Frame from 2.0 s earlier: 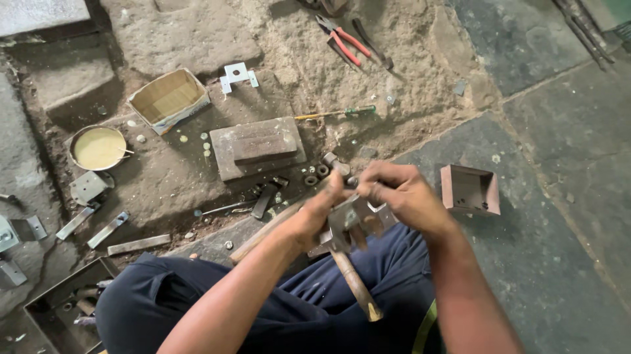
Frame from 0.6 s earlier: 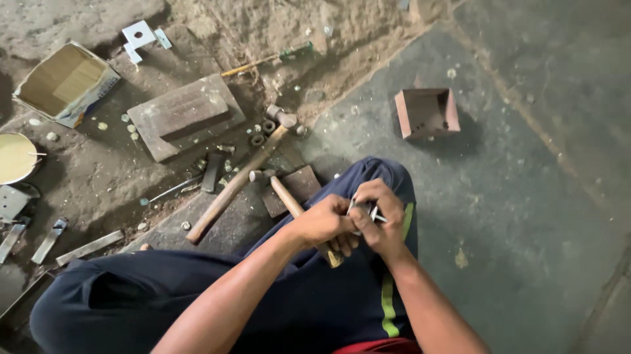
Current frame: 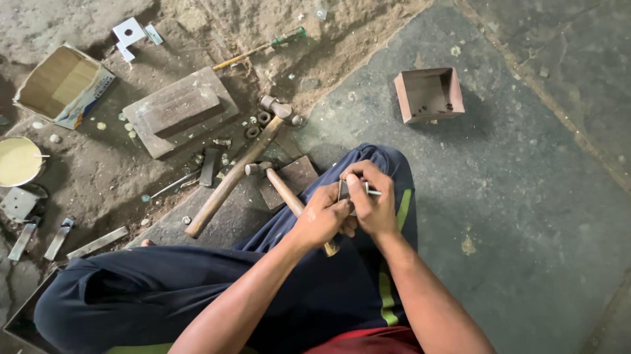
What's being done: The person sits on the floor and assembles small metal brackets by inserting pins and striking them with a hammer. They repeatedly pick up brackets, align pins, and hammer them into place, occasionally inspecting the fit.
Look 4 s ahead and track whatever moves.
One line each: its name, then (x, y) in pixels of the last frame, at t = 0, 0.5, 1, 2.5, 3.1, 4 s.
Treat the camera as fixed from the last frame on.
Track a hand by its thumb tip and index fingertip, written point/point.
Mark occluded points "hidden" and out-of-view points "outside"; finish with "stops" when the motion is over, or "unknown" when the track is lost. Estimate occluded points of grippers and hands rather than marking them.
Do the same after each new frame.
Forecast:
grey metal bracket assembly with pin: (351, 196) (370, 210) (375, 201) (344, 197) (365, 190) (365, 196)
left hand: (350, 203)/(359, 206) (362, 209)/(373, 212) (364, 177)/(365, 196) (327, 170)/(342, 192) (355, 183)/(352, 200) (320, 156)/(334, 173)
right hand: (353, 178)/(348, 177) (352, 214)/(360, 188) (358, 218)/(371, 176) (342, 200)/(349, 179) (366, 187)/(365, 176) (406, 162)/(361, 159)

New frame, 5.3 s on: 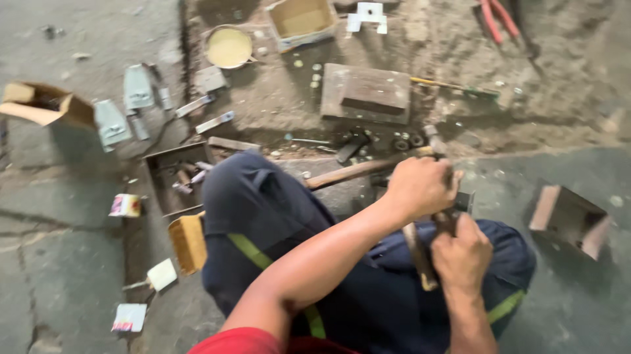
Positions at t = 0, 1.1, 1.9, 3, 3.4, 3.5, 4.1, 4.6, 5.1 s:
grey metal bracket assembly with pin: (452, 204) (452, 191) (400, 140) (408, 144) (406, 136) (408, 140) (411, 150) (413, 151) (409, 158)
small ball-peen hammer with frayed wooden handle: (412, 236) (412, 236) (438, 237) (501, 253) (614, 304) outside (514, 255) (470, 251) (401, 219)
left hand: (458, 175)/(441, 178) (458, 161)/(451, 167) (372, 79)/(413, 111) (365, 82)/(420, 115) (364, 83)/(414, 108) (367, 87)/(418, 113) (373, 91)/(419, 116) (375, 88)/(422, 119) (375, 99)/(419, 131)
right hand: (443, 216)/(446, 214) (442, 204)/(446, 210) (426, 246)/(439, 220) (446, 280)/(470, 258) (464, 287)/(465, 271) (478, 306)/(483, 283) (461, 295)/(463, 283) (450, 277)/(488, 241) (408, 228)/(438, 200)

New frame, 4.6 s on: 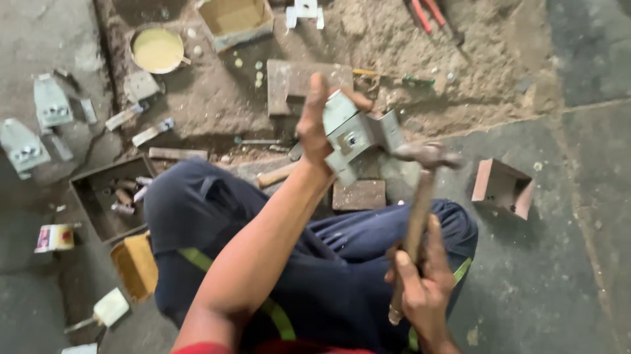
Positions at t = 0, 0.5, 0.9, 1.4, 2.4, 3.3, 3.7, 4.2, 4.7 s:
grey metal bracket assembly with pin: (355, 137) (353, 143) (396, 144) (401, 171) (430, 179) (437, 183) (431, 189) (434, 201) (434, 193)
small ball-peen hammer with frayed wooden handle: (416, 224) (352, 200) stops
left hand: (311, 76)/(360, 105) (314, 86)/(360, 116) (377, 127)/(404, 135) (406, 129)/(384, 141) (433, 201)/(428, 195) (432, 212)/(426, 204) (422, 209)/(415, 206) (432, 197)/(419, 203) (425, 227)/(427, 219)
right hand: (401, 251)/(429, 212) (359, 212)/(382, 182) (365, 202)/(444, 137) (392, 196)/(397, 191) (447, 166)/(429, 161) (466, 175)/(437, 163) (451, 179)/(430, 174) (445, 209)/(433, 184) (464, 182)/(440, 178)

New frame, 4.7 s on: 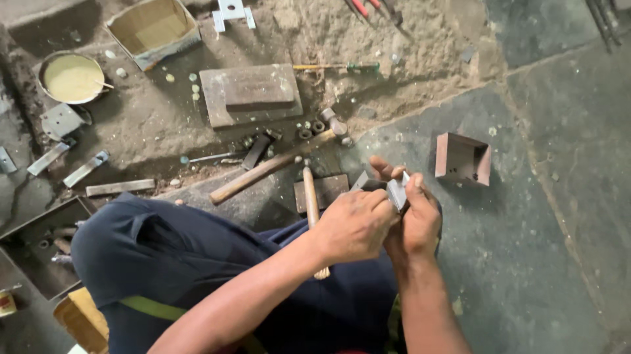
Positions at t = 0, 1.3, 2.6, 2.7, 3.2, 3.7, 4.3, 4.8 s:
grey metal bracket assembly with pin: (392, 192) (408, 237) (371, 237) (369, 234) (370, 219) (378, 196) (352, 196) (320, 152)
small ball-peen hammer with frayed wooden handle: (312, 211) (312, 211) (312, 211) (312, 211) (312, 211) (312, 211) (312, 211) (319, 225)
left hand: (389, 228)/(389, 220) (375, 170)/(375, 205) (371, 193)/(378, 200) (367, 192)/(376, 199) (367, 183)/(379, 195) (369, 180)/(367, 191) (338, 148)/(377, 175) (273, 114)/(331, 128)
right hand: (419, 176)/(395, 175) (410, 255)/(402, 217) (361, 252)/(370, 211) (362, 249)/(367, 210) (399, 237)/(425, 189) (391, 212)/(391, 191) (394, 164)/(385, 161) (305, 214)/(310, 188)

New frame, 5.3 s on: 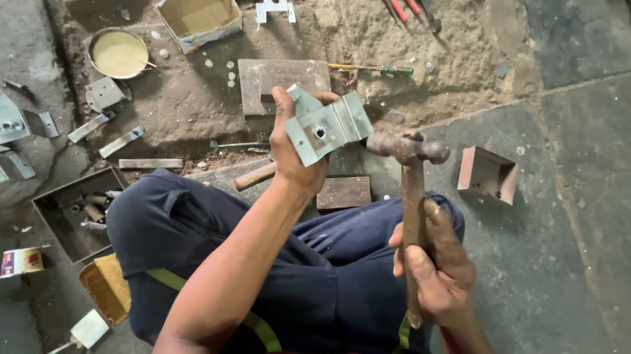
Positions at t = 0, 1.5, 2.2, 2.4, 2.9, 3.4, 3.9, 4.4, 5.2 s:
grey metal bracket assembly with pin: (323, 128) (333, 143) (355, 143) (368, 144) (388, 162) (409, 177) (418, 179) (403, 208) (395, 216)
small ball-peen hammer with frayed wooden handle: (413, 218) (380, 225) (349, 218) stops
left hand: (273, 90)/(332, 98) (300, 104)/(352, 119) (317, 141)/(363, 133) (342, 158)/(384, 135) (385, 152)/(393, 131) (389, 159)/(398, 160) (417, 192)/(402, 195) (400, 193)/(408, 190) (397, 200)/(396, 200)
right hand: (418, 253)/(434, 204) (389, 243)/(401, 210) (357, 208)/(383, 174) (355, 223)/(420, 153) (402, 190)/(402, 181) (430, 177)/(412, 171) (438, 161)/(417, 152) (409, 206)/(397, 185) (407, 212)/(397, 196)

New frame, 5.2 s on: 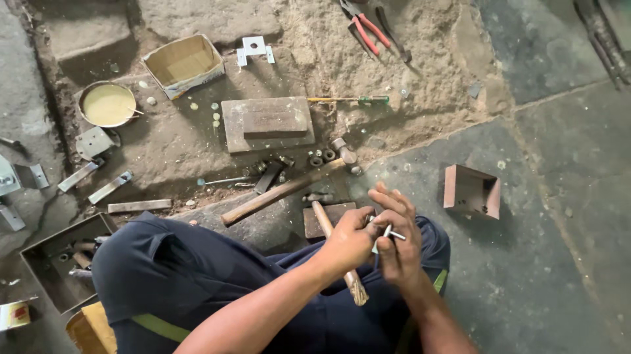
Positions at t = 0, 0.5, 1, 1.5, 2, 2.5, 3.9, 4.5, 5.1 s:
grey metal bracket assembly with pin: (381, 236) (376, 210) (384, 211) (369, 218) (366, 219) (371, 232) (373, 224) (409, 227) (406, 221)
left hand: (383, 220)/(383, 220) (386, 231)/(378, 226) (385, 210)/(371, 214) (372, 202)/(374, 205) (357, 197)/(368, 203) (348, 209)/(355, 222) (364, 208)/(371, 215) (400, 238)/(398, 218) (390, 244)/(386, 240)
right hand: (388, 232)/(379, 216) (397, 185)/(380, 193) (402, 191)/(389, 189) (384, 177)/(368, 181) (377, 175)/(362, 186) (380, 197)/(365, 199) (394, 202)/(385, 193) (429, 203)/(394, 197) (429, 207)/(412, 199)

